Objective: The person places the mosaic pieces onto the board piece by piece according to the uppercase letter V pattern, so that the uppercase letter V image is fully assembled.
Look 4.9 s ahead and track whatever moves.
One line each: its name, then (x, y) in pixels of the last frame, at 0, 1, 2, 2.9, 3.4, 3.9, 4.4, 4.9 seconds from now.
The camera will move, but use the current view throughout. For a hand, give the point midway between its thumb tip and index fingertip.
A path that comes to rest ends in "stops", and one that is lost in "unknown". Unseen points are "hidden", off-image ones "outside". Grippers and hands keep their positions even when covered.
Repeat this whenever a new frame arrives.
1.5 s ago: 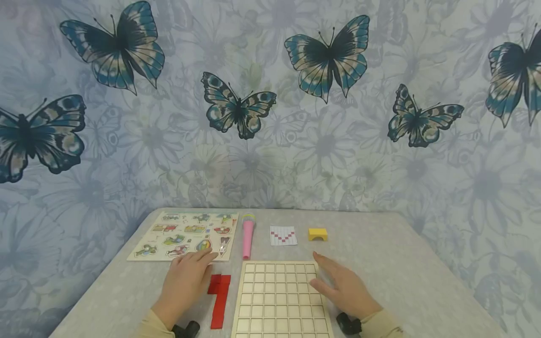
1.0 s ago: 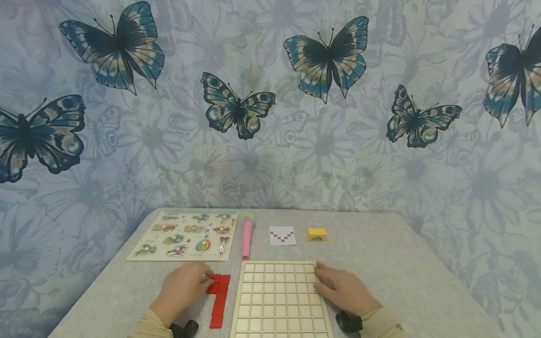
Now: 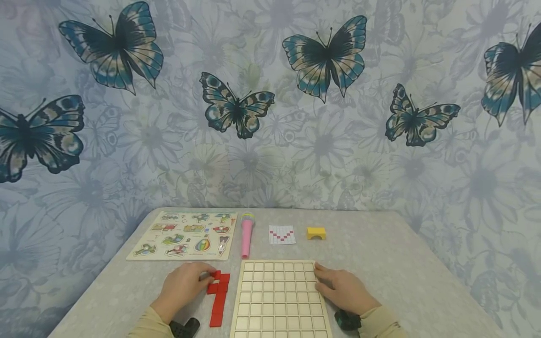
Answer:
red square mosaic tile: (216, 275) (215, 273) (241, 279) (281, 321) stops
left hand: (207, 278) (209, 277) (234, 282) (272, 325) (274, 328) (275, 327) stops

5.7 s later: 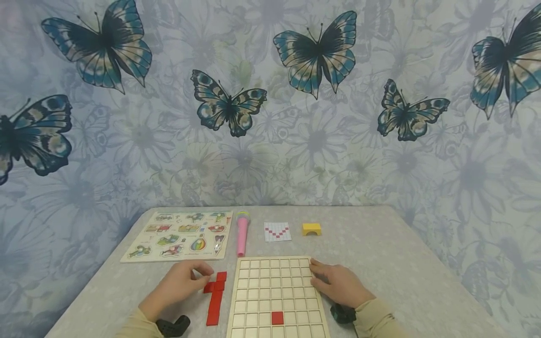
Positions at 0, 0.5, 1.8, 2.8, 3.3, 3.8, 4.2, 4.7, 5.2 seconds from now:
red square mosaic tile: (210, 287) (210, 286) (211, 280) (237, 287) (256, 300) (266, 308) stops
left hand: (205, 276) (206, 286) (201, 283) (225, 292) (245, 305) (257, 311) stops

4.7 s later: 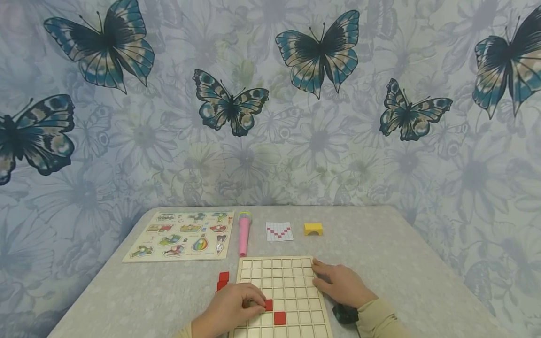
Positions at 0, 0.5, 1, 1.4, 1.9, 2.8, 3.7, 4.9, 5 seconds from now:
red square mosaic tile: (224, 276) (224, 276) (224, 276) (224, 276) (225, 276) (224, 273) (223, 272) (245, 287) (248, 289)
left hand: (258, 308) (259, 307) (218, 266) (215, 273) (216, 275) (216, 274) (217, 274) (240, 287) (243, 289)

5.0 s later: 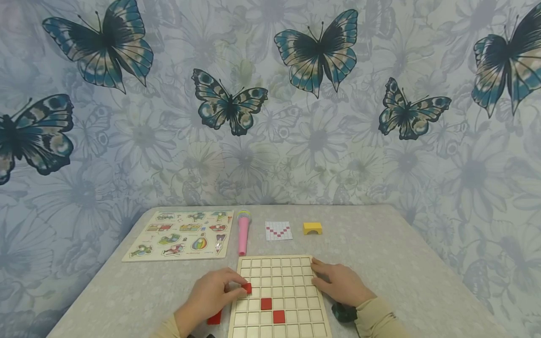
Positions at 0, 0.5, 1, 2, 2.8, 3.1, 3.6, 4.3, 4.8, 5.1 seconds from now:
red square mosaic tile: (221, 285) (221, 285) (221, 285) (221, 285) (221, 285) (221, 285) (221, 283) (221, 280) (225, 278) (233, 279)
left hand: (242, 288) (248, 295) (248, 295) (248, 295) (238, 280) (213, 271) (216, 276) (216, 278) (220, 277) (228, 280)

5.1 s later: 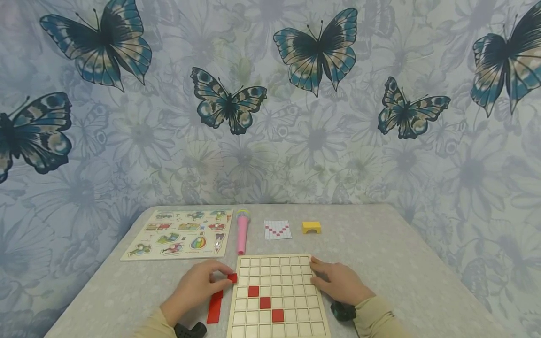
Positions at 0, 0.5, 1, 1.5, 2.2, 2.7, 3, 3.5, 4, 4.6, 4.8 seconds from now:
red square mosaic tile: (232, 278) (238, 280) (243, 281) stops
red square mosaic tile: (217, 295) (217, 295) (217, 295) (217, 295) (217, 295) (217, 295) (217, 295) (217, 295) (217, 284) stops
left hand: (227, 279) (233, 283) (237, 284) (237, 283) (237, 283) (238, 282) (228, 274) (214, 283) stops

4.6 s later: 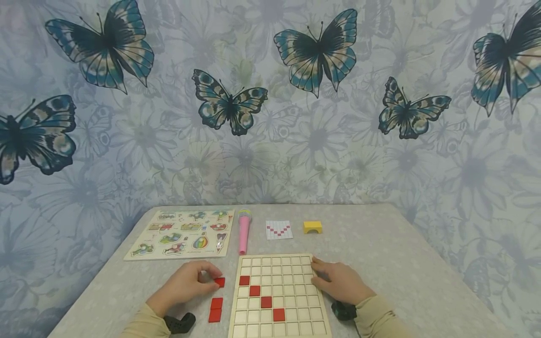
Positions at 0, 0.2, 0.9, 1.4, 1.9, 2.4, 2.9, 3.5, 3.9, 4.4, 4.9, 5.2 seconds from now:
red square mosaic tile: (220, 282) (220, 282) (222, 281) (240, 282) (272, 295) (288, 302) stops
left hand: (214, 281) (214, 282) (217, 280) (232, 283) (266, 297) (283, 305) (286, 305) (286, 305) (281, 294) (221, 290) (211, 302) (214, 306)

